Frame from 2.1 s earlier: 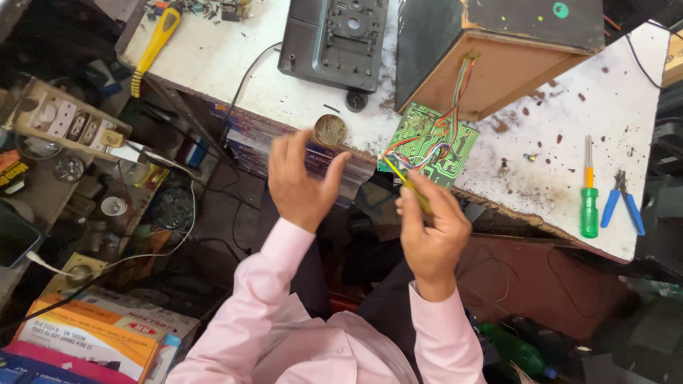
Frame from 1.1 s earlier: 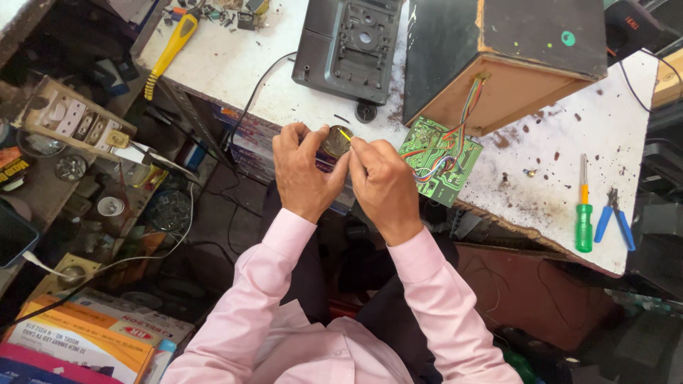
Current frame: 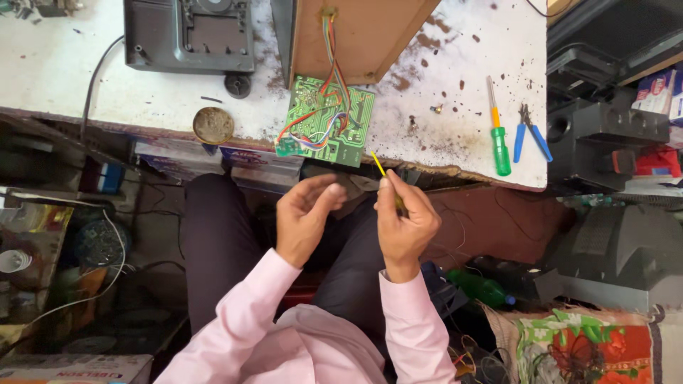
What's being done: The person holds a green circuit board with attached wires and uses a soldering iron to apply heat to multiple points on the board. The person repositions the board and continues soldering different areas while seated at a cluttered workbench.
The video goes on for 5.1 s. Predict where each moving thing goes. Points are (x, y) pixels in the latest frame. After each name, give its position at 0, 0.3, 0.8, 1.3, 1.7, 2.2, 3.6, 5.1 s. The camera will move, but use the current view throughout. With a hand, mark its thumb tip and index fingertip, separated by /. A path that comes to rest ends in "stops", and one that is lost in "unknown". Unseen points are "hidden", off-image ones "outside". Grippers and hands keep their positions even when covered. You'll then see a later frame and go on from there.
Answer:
small yellow screwdriver: (386, 179) (378, 170) (370, 161) (355, 163) (350, 161) (347, 158) (342, 153) (333, 140)
green circuit board with wires: (329, 122) (332, 123) (327, 111) (316, 110) (310, 109) (306, 106) (299, 102) (295, 100)
left hand: (336, 185)/(337, 175) (341, 158)/(348, 165) (336, 150)/(341, 157) (327, 146)/(333, 155) (322, 145)/(328, 153) (318, 144)/(322, 152) (310, 138)/(316, 147) (304, 133)/(311, 143)
right hand: (386, 183)/(391, 171) (375, 168)/(382, 157) (366, 164)/(374, 151) (352, 165)/(357, 157) (346, 166)/(353, 157) (345, 162)/(352, 152) (343, 153)/(348, 142) (338, 143)/(336, 140)

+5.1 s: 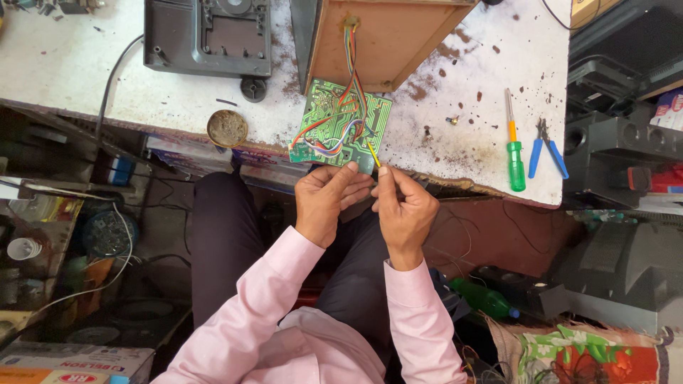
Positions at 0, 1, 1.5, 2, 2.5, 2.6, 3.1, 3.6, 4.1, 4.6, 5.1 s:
small yellow screwdriver: (380, 167) (380, 172) (381, 168) (382, 172) (391, 172) (390, 174) (406, 176) (416, 93) stops
yellow soldering iron: hidden hidden hidden hidden hidden hidden hidden outside outside (143, 161) (249, 166)
green circuit board with wires: (344, 127) (345, 125) (346, 125) (346, 125) (345, 126) (346, 127) (344, 128) (346, 111) stops
left hand: (353, 160)/(357, 168) (353, 158)/(356, 167) (356, 158)/(358, 166) (355, 157)/(358, 165) (355, 159)/(359, 168) (355, 160)/(359, 168) (356, 163)/(361, 172) (108, 126)/(116, 146) outside (182, 253)/(131, 215) (236, 266)/(233, 249)
right hand: (384, 171)/(381, 166) (378, 176)/(386, 169) (380, 174)/(385, 170) (381, 178)/(386, 175) (390, 173)/(396, 165) (390, 175)/(397, 169) (410, 173)/(413, 173) (439, 96)/(445, 87) (369, 167)/(375, 166) (160, 185)/(175, 166) (267, 159)/(262, 148)

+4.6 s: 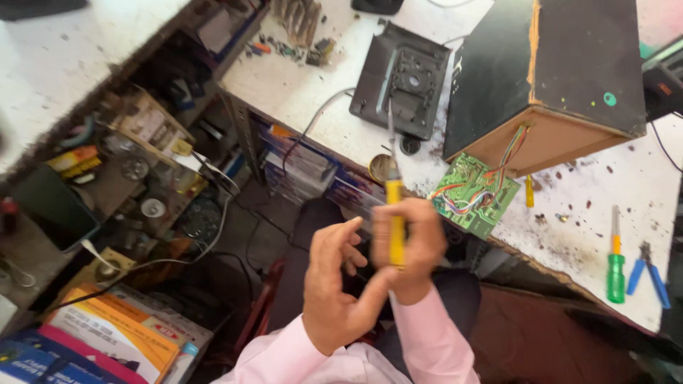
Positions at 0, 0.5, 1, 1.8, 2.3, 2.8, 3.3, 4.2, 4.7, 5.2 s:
yellow soldering iron: (395, 197) (426, 220) (415, 175) (352, 105) (367, 117) (536, 264) (578, 329) (567, 315) stops
green circuit board with wires: (475, 195) (475, 195) (475, 195) (475, 195) (475, 195) (475, 195) (481, 211) stops
left hand: (385, 273)/(361, 231) (370, 298)/(371, 282) (351, 275)/(355, 263) (328, 243)/(329, 229) (333, 248)/(336, 235) (430, 300)/(436, 293) (480, 252)/(480, 251) (484, 246)/(483, 251) (485, 246)/(485, 251) (481, 245)/(479, 251)
right hand: (379, 215)/(395, 206) (436, 219)/(432, 208) (430, 178)/(423, 164) (353, 100)/(352, 93) (373, 114)/(371, 105) (571, 274)/(546, 258) (600, 345)/(585, 324) (569, 323)/(567, 306) stops

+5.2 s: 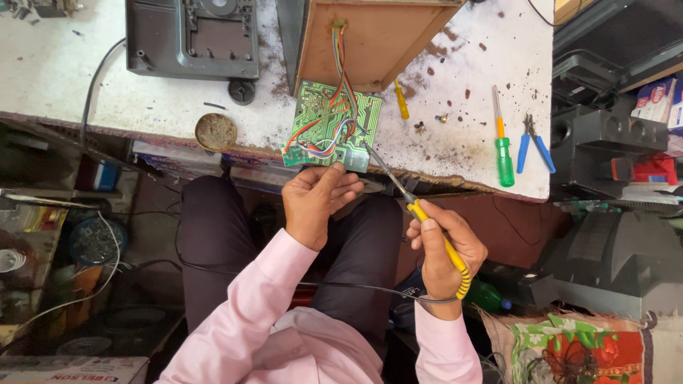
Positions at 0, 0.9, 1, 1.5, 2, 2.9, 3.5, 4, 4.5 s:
yellow soldering iron: (422, 213) (454, 202) (453, 202) (453, 204) (421, 209) (456, 210) (454, 204) (447, 202) (453, 204)
right hand: (429, 220)/(426, 204) (461, 204)/(458, 190) (461, 204)/(458, 190) (462, 206)/(460, 193) (430, 215)/(427, 200) (467, 215)/(466, 200) (463, 208)/(460, 193) (456, 205)/(453, 191) (461, 206)/(459, 193)

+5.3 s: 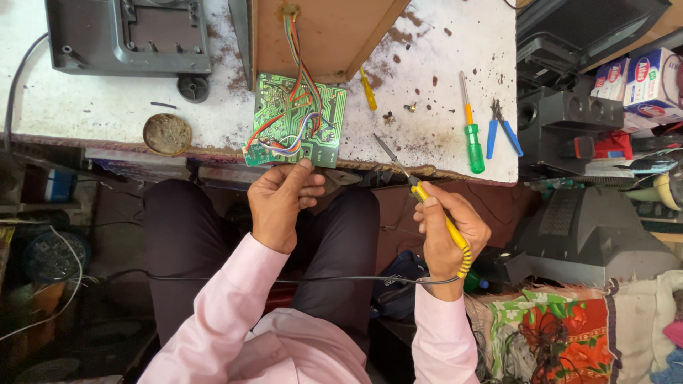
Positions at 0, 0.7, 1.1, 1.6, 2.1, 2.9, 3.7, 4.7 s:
yellow soldering iron: (423, 195) (421, 197) (417, 202) (419, 202) (380, 208) (375, 215) (412, 192) (405, 190)
right hand: (431, 197)/(428, 183) (430, 199)/(426, 186) (427, 204)/(422, 191) (429, 204)/(423, 191) (385, 214)/(383, 198) (378, 224)/(376, 207) (419, 197)/(417, 181) (414, 193)/(411, 179)

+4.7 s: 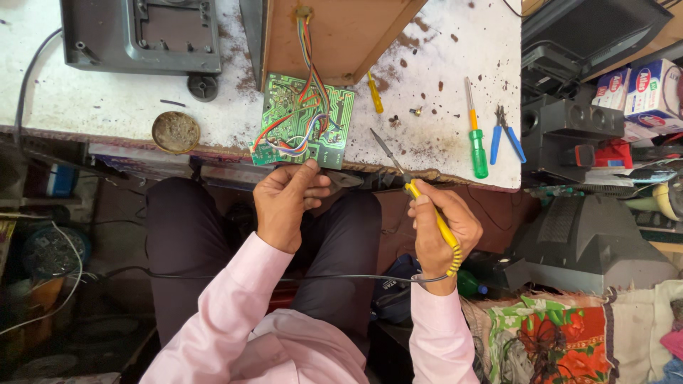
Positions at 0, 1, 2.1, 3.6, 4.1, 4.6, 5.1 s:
yellow soldering iron: (415, 193) (399, 209) (393, 208) (445, 239) (432, 218) (400, 144) (392, 137)
green circuit board with wires: (306, 123) (310, 123) (310, 123) (335, 136) (337, 137) (337, 138) (331, 137)
left hand: (313, 157)/(317, 164) (317, 156)/(320, 165) (318, 154)/(322, 164) (348, 136)/(351, 133) (348, 144)/(349, 139) (346, 146)/(350, 141) (344, 138)/(344, 130)
right hand: (424, 196)/(421, 182) (408, 216)/(404, 200) (400, 213)/(397, 198) (471, 262)/(456, 232) (447, 244)/(441, 212) (358, 157)/(386, 138) (355, 148)/(376, 133)

